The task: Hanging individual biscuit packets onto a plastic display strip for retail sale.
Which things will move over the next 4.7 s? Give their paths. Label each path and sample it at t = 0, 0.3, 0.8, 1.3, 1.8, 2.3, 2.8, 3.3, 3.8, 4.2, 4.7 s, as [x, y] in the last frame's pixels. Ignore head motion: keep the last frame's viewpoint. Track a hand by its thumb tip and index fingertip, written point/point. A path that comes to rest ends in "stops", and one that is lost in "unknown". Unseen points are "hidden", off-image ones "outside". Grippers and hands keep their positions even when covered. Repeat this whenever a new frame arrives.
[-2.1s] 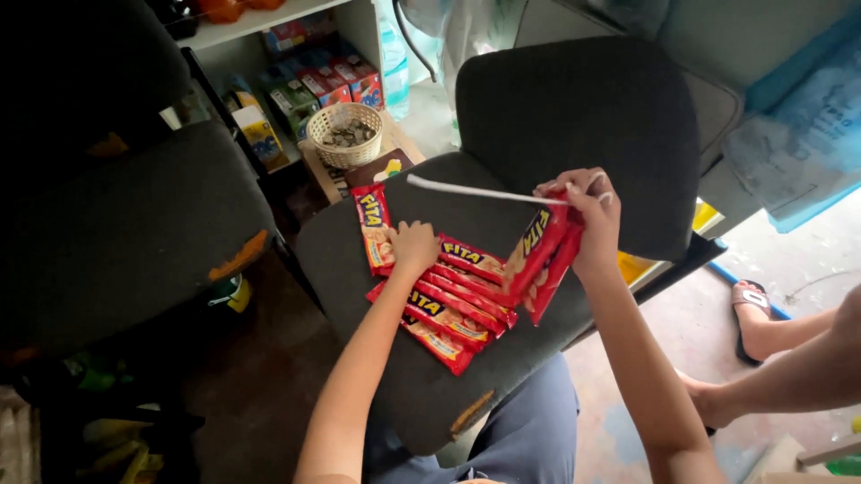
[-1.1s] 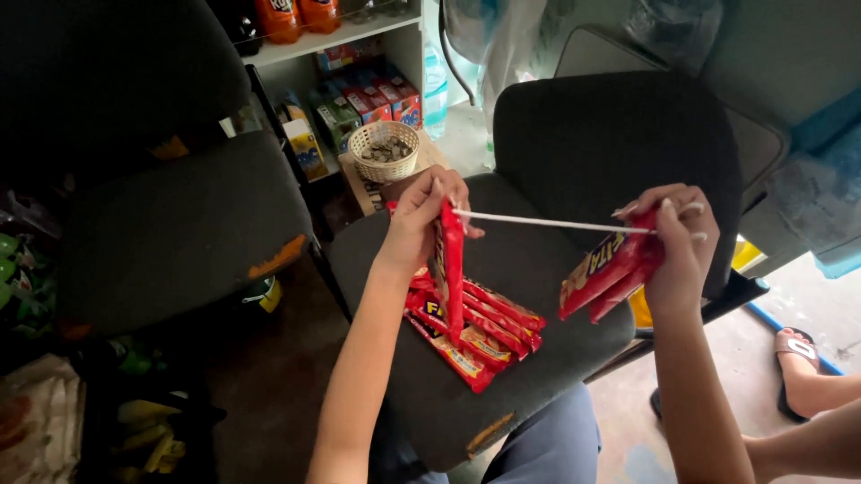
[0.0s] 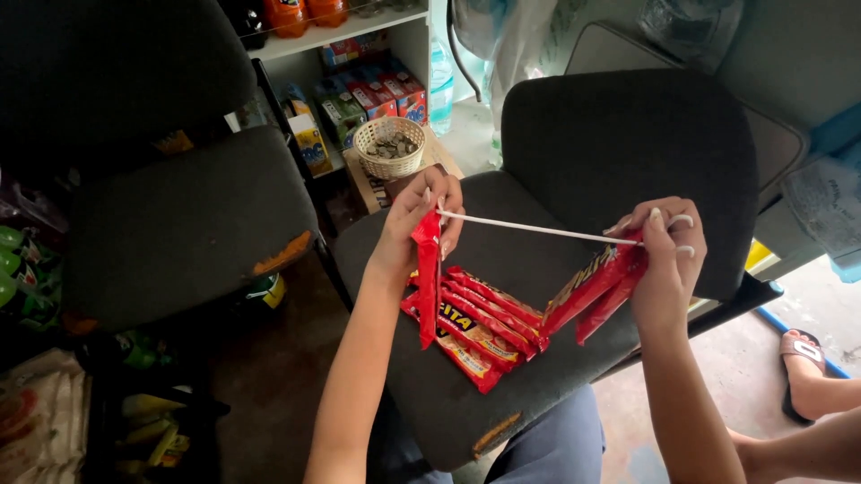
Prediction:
white plastic display strip with red biscuit packets: [605, 276] [599, 276] [599, 276] [590, 279] [586, 279] [576, 272] [586, 248] [536, 226] [532, 228] [560, 208] [632, 243]
red Fita biscuit packet: [429, 276] [427, 278] [427, 280] [434, 284] [444, 247] [465, 232] [489, 240] [512, 232] [515, 235] [530, 217] [597, 245]
left hand: [435, 196]/[436, 209] [429, 193]/[438, 206] [426, 192]/[438, 205] [428, 197]/[441, 211] [429, 179]/[422, 179] [453, 174]/[468, 180] [478, 200]/[501, 152] [551, 261]/[515, 172] [540, 250]/[507, 174] [537, 277]/[507, 208] [461, 268]/[449, 267]
right hand: [655, 216]/[638, 220] [653, 214]/[633, 229] [654, 212]/[633, 229] [647, 208]/[627, 231] [652, 220]/[625, 238] [636, 214]/[603, 228] [637, 167]/[592, 183] [576, 154]/[526, 135] [582, 173]/[528, 145] [647, 148]/[573, 152] [741, 185]/[668, 176]

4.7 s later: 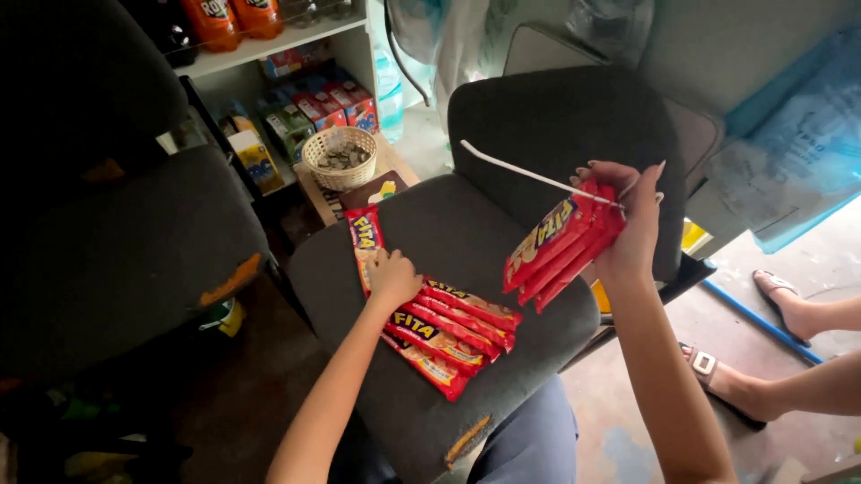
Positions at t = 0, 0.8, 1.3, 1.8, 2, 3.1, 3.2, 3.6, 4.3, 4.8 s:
white plastic display strip with red biscuit packets: [573, 237] [575, 253] [560, 247] [561, 259] [567, 268] [501, 268] [500, 271] [495, 269] [520, 271] [511, 294]
red Fita biscuit packet: [467, 302] [430, 281] [413, 271] [390, 303] [385, 300] [352, 273] [354, 271] [399, 292] [399, 298] [362, 245]
left hand: [422, 275]/[409, 276] [437, 198]/[438, 216] [424, 194]/[434, 209] [385, 205]/[392, 235] [385, 218]/[391, 243] [370, 194]/[377, 207] [366, 188]/[365, 187] [404, 206]/[416, 206] [430, 311]/[427, 271] [361, 204]/[377, 191]
right hand: [661, 174]/[598, 170] [651, 181]/[591, 185] [633, 173]/[572, 185] [643, 193]/[575, 203] [651, 212]/[582, 210] [582, 226]/[527, 223] [585, 228]/[527, 224] [567, 214]/[522, 208] [590, 211]/[547, 217] [559, 247]/[546, 224]

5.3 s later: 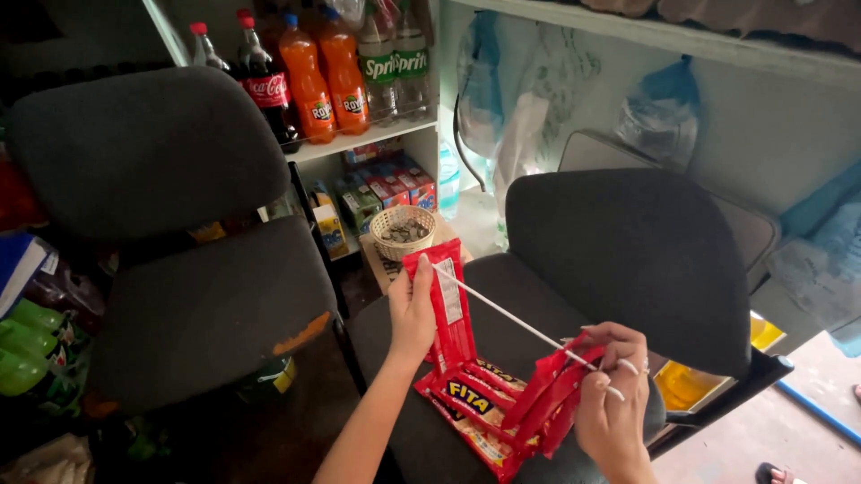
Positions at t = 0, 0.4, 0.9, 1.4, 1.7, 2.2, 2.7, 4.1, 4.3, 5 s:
white plastic display strip with red biscuit packets: [556, 384] [558, 381] [555, 381] [534, 375] [518, 339] [537, 324] [532, 338] [647, 336] [667, 332] [653, 364]
red Fita biscuit packet: [447, 304] [446, 296] [447, 296] [463, 310] [488, 352] [512, 329] [505, 338] hidden hidden hidden
red Fita biscuit packet: hidden hidden hidden hidden hidden hidden hidden [503, 329] [497, 328] [468, 374]
left hand: [426, 263]/[437, 285] [433, 263]/[446, 257] [440, 265]/[447, 246] [448, 273]/[449, 260] [490, 289]/[495, 283] [539, 354]/[495, 281] [541, 342]/[516, 291] [468, 299]/[473, 312] [455, 272]/[464, 282] [483, 284]/[480, 296]
right hand: [605, 369]/[599, 370] [611, 356]/[601, 359] [620, 346]/[602, 349] [548, 376]/[588, 318] [576, 314]/[549, 278] [602, 278]/[530, 259] [562, 270]/[516, 254] [729, 275]/[667, 275] [740, 270]/[679, 270] [744, 299]/[677, 287]

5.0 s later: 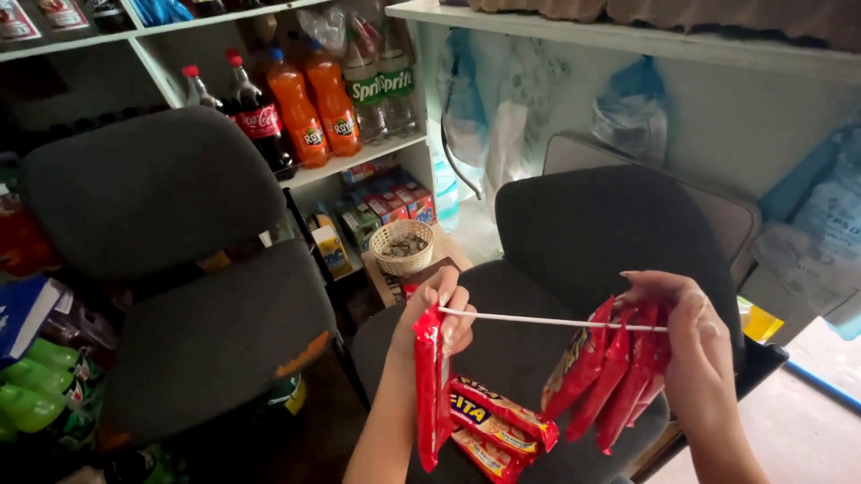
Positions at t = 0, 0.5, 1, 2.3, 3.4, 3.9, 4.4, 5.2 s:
white plastic display strip with red biscuit packets: [613, 363] [604, 359] [581, 356] [570, 345] [541, 325] [524, 321] [526, 328] [609, 305]
red Fita biscuit packet: [430, 384] [422, 379] [420, 379] [445, 359] [476, 328] [491, 318] [495, 327] [570, 321]
left hand: [440, 296]/[441, 307] [427, 291]/[431, 305] [422, 299]/[425, 309] [429, 277]/[435, 271] [472, 271]/[484, 272] [531, 343]/[501, 277] [537, 344]/[508, 286] [441, 368]/[425, 385]
right hand: [691, 292]/[635, 284] [675, 287]/[621, 283] [646, 271]/[591, 279] [635, 273]/[580, 280] [601, 253]/[548, 249] [573, 250]/[512, 250] [568, 258]/[534, 237] [691, 239]/[632, 225]

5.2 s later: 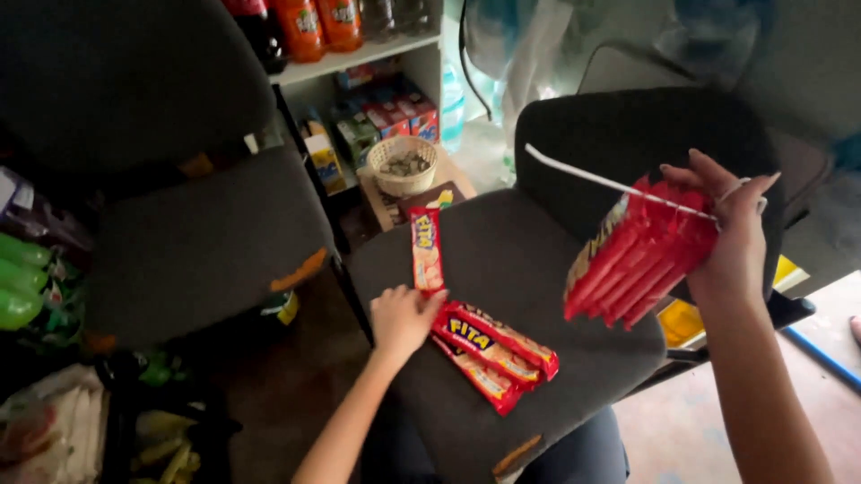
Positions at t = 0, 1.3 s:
white plastic display strip with red biscuit packets: [646, 245] [653, 264]
red Fita biscuit packet: [597, 258] [614, 267]
red Fita biscuit packet: [503, 337] [497, 289]
left hand: [443, 293]/[424, 308] [462, 213]/[466, 241]
right hand: [768, 179]/[689, 158] [767, 201]/[687, 187]

